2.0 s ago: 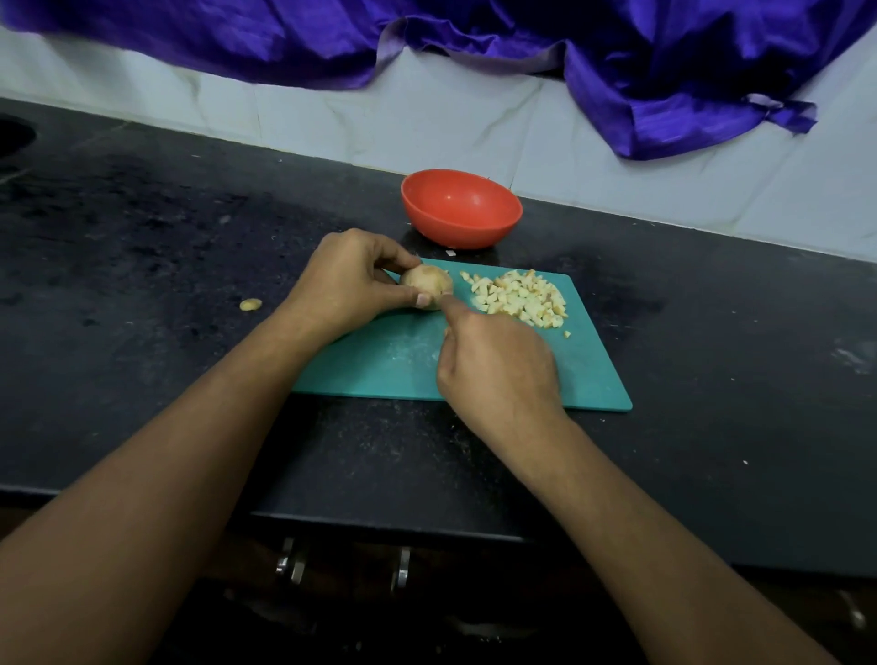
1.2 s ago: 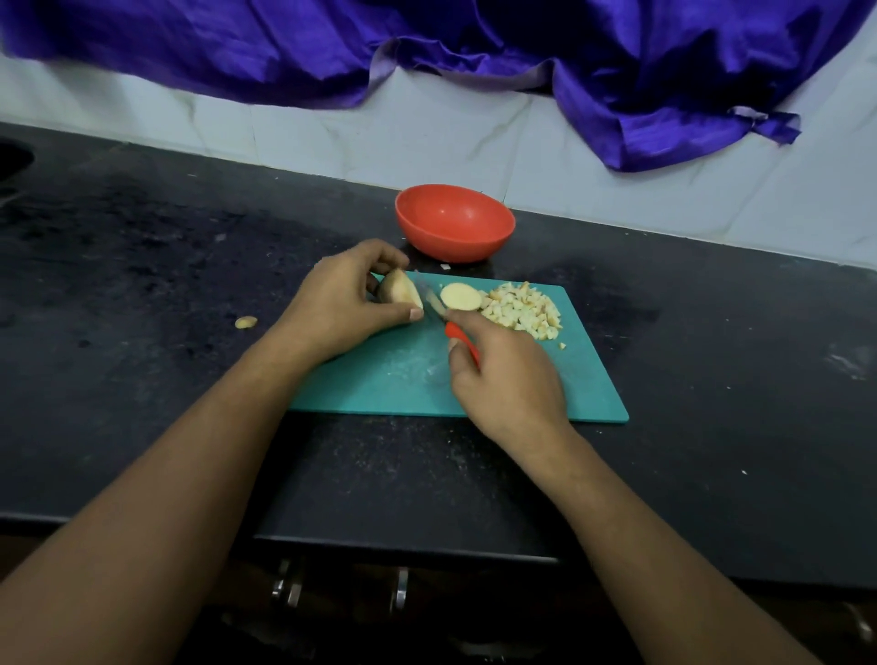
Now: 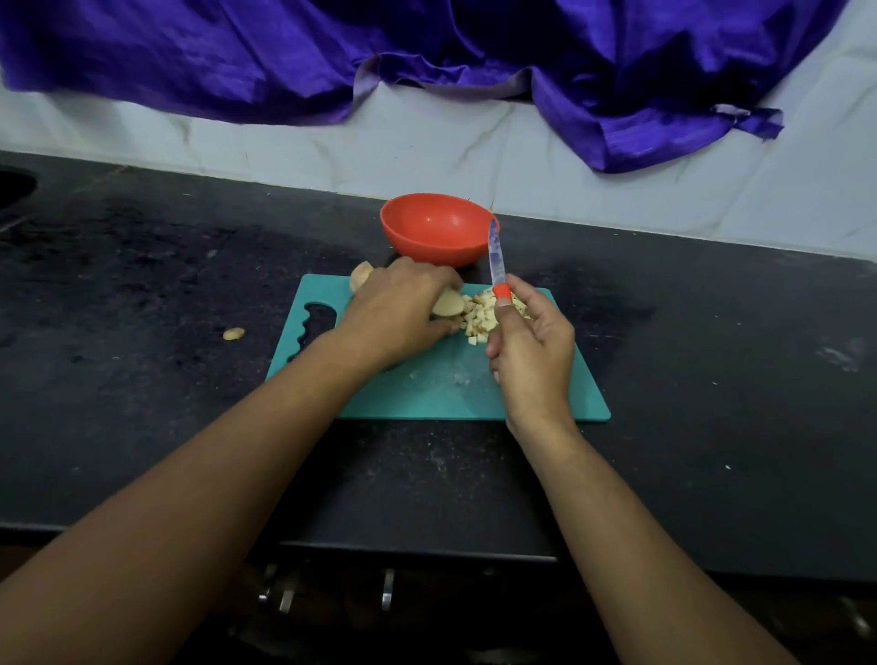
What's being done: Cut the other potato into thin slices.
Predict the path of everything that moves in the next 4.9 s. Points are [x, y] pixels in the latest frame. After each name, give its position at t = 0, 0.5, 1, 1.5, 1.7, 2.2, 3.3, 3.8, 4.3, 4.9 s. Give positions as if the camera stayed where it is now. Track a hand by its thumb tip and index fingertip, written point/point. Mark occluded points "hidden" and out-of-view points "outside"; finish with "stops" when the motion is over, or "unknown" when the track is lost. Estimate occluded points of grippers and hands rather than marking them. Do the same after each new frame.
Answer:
knife with orange handle: [500, 282] [484, 283] [457, 301] [453, 308] [458, 315] [451, 312] [446, 336] [471, 344] [443, 313] [438, 308]
smaller potato half: [447, 302] [422, 327] [416, 331] [413, 326] stops
left hand: [457, 319]/[460, 279] [424, 309]/[417, 302] [433, 336]/[423, 310] [435, 327]/[415, 308] [429, 327]/[414, 303] [432, 323]/[417, 305] [432, 329]/[423, 311] [429, 324]/[415, 304] [430, 325]/[413, 309] [429, 327]/[413, 311]
right hand: [503, 298]/[505, 273] [491, 301]/[489, 272] [473, 321]/[461, 300] [470, 319]/[462, 299] [476, 330]/[459, 309] [467, 318]/[447, 294] [450, 339]/[428, 309] [484, 347]/[456, 319] [453, 320]/[435, 295] [437, 317]/[429, 304]

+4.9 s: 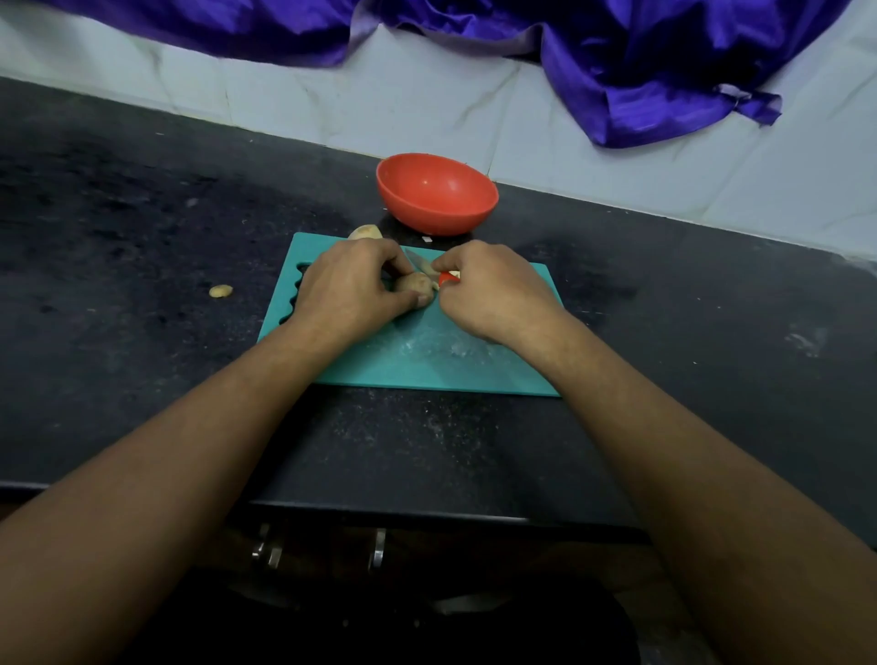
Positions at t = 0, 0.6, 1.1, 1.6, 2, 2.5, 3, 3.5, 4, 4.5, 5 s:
knife with orange handle: [438, 276] [434, 275] [441, 321] [465, 306] [447, 286] [434, 280] [412, 264] [422, 292] [444, 331] [430, 285] [412, 273]
left hand: [427, 294]/[411, 278] [428, 288]/[411, 273] [429, 290]/[413, 272] [423, 296]/[411, 272] [422, 294]/[411, 273] [421, 296]/[409, 278] [409, 289]/[404, 275] [416, 291]/[409, 280] [422, 295]/[409, 272] [414, 298]/[404, 285] [409, 293]/[405, 280]
right hand: [438, 285]/[429, 272] [424, 281]/[429, 278] [446, 323]/[428, 283] [474, 310]/[456, 281] [454, 292]/[437, 257] [435, 288]/[423, 267] [416, 284]/[423, 281] [429, 309]/[413, 288] [450, 341]/[434, 294] [436, 296]/[422, 262] [417, 297]/[418, 287]

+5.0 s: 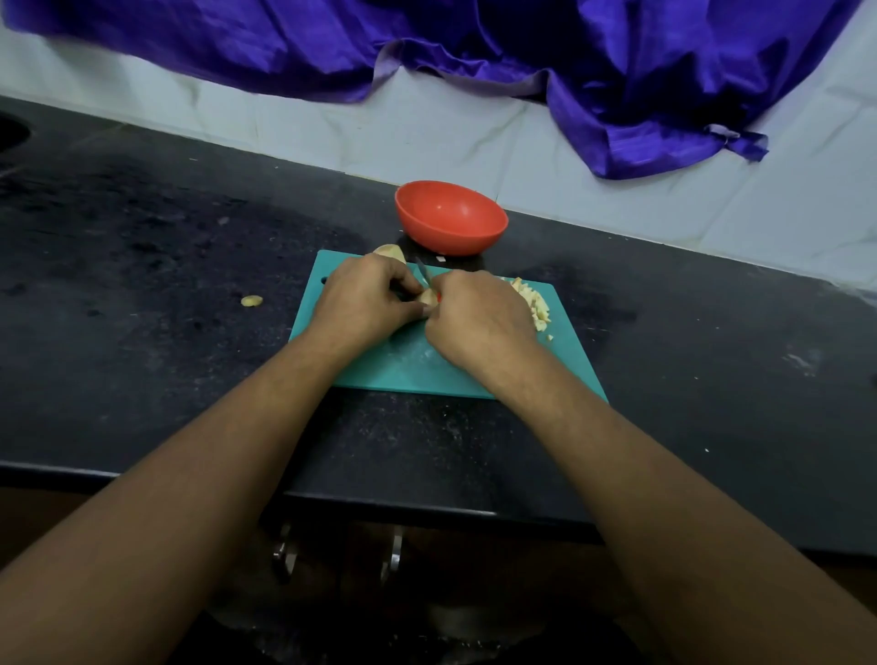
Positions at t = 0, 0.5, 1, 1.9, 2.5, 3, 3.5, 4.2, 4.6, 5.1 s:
knife with orange handle: [432, 287] [439, 316] [470, 306] [434, 290] [461, 318] [484, 343] [458, 324] [434, 301] [432, 308] [456, 340]
smaller potato half: [428, 299] [429, 301] [433, 306] [434, 310] [438, 308] [437, 310] [439, 323] [438, 325] [438, 321] [442, 327]
left hand: [427, 305]/[424, 294] [433, 308]/[424, 294] [438, 314]/[430, 302] [435, 315]/[423, 309] [437, 315]/[427, 306] [442, 317]/[432, 296] [443, 325]/[432, 309] [435, 323]/[431, 318] [435, 322]/[434, 319] [443, 327]/[435, 318]
right hand: [436, 308]/[436, 300] [449, 347]/[439, 305] [479, 316]/[459, 281] [445, 319]/[437, 287] [453, 350]/[445, 303] [488, 354]/[477, 319] [462, 332]/[448, 295] [451, 333]/[439, 290] [453, 354]/[442, 303] [472, 369]/[456, 320]

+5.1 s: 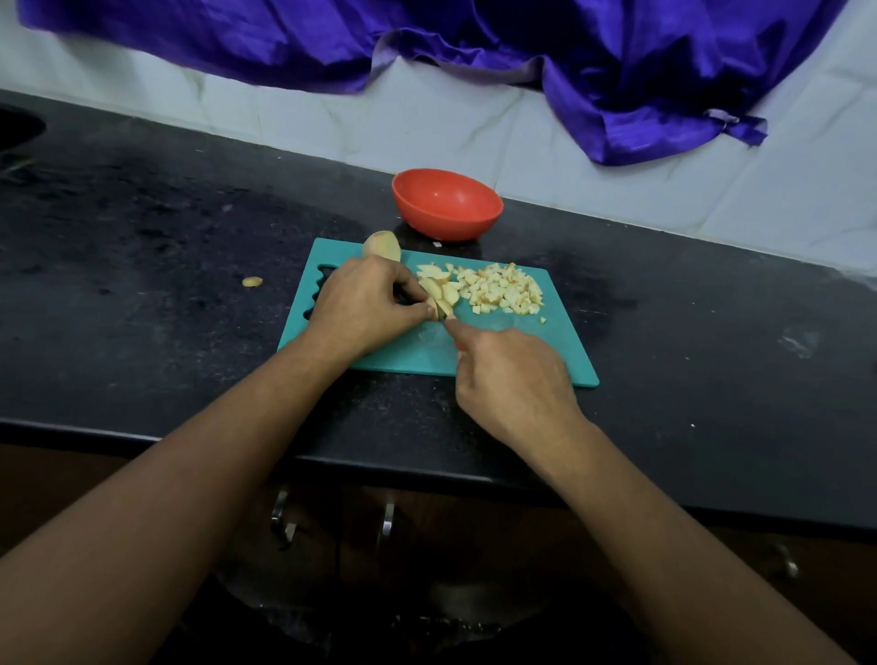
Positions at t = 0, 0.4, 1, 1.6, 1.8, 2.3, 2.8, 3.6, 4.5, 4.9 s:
knife with orange handle: [445, 317] [480, 313] [426, 299] [435, 297] [432, 291] [432, 289] [457, 333] [439, 308] [452, 304] [463, 297]
right hand: [460, 345]/[445, 298] [487, 320]/[470, 287] [441, 316]/[429, 277] [447, 315]/[434, 277] [446, 314]/[432, 273] [449, 319]/[435, 276] [463, 335]/[447, 297] [446, 320]/[434, 278] [459, 316]/[449, 273] [471, 313]/[464, 274]

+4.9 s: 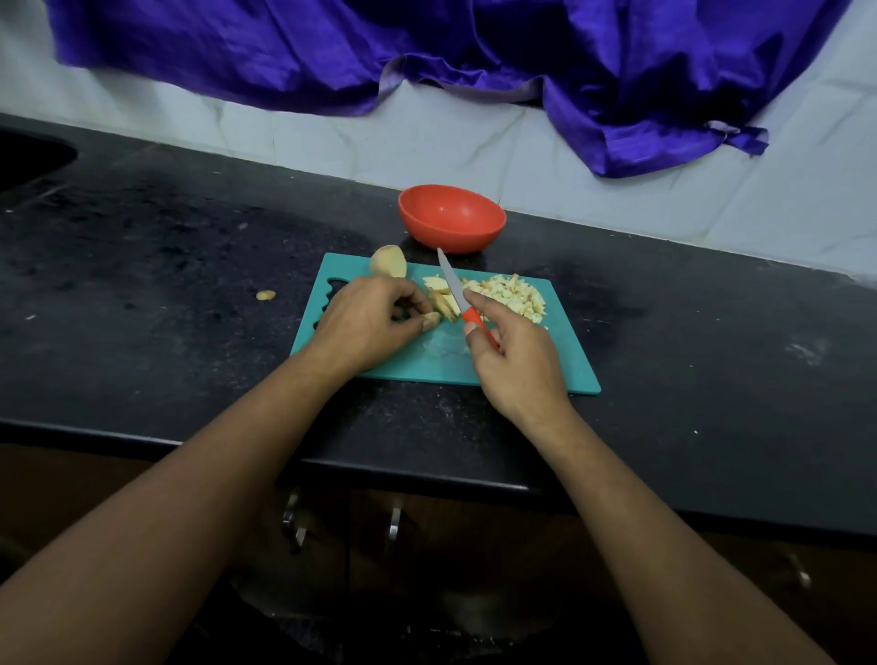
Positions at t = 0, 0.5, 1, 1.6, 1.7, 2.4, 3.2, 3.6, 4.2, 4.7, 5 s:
knife with orange handle: [466, 307] [454, 341] [444, 337] [433, 343] [434, 346] [433, 342] [428, 342] [424, 347] [426, 347] [436, 354] [425, 350]
potato slice: [429, 319] [423, 366] [414, 364] [417, 360] [418, 359] [414, 357] [409, 359] [409, 360] [404, 359] [399, 359] [396, 359]
left hand: [434, 321]/[428, 314] [431, 338]/[417, 333] [430, 336]/[417, 329] [427, 340]/[415, 336] [425, 340]/[416, 334] [421, 337]/[416, 330] [416, 340]/[412, 331] [416, 341]/[411, 336] [409, 336]/[407, 332] stops
right hand: [473, 322]/[466, 285] [462, 356]/[450, 312] [454, 357]/[447, 315] [447, 365]/[435, 330] [447, 369]/[436, 333] [447, 369]/[436, 330] [445, 368]/[434, 328] [440, 374]/[429, 337] [438, 370]/[431, 330] [447, 369]/[436, 334] [438, 372]/[429, 333]

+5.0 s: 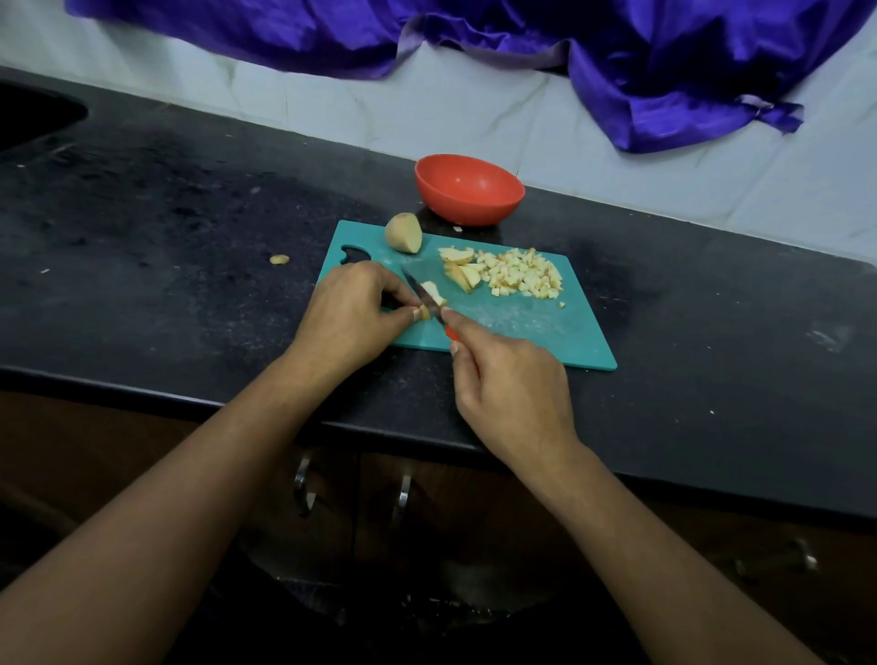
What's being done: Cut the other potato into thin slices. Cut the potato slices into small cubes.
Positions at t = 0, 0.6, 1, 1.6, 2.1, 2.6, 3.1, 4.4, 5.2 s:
knife with orange handle: [441, 318] [437, 317] [456, 323] [493, 318] [523, 306] [578, 283] [592, 281] [579, 284] [501, 298]
potato slice: [423, 313] [419, 310] [449, 312] [449, 312] [449, 312] [519, 306] [556, 299] [532, 300] hidden
potato slice: hidden hidden hidden hidden hidden hidden hidden [473, 295] [450, 304]
left hand: [420, 307]/[421, 303] [419, 306]/[413, 306] [407, 305]/[410, 290] [435, 288]/[473, 267] [440, 283]/[441, 251] [485, 313]/[480, 299] [524, 289]/[525, 272] [474, 293]/[465, 285] [446, 304]/[446, 292]
right hand: [455, 340]/[446, 302] [453, 344]/[441, 308] [467, 335]/[455, 297] [509, 322]/[495, 303] [535, 316]/[528, 289] [591, 301]/[588, 274] [602, 298]/[604, 271] [591, 300]/[590, 274] [510, 314]/[508, 280]

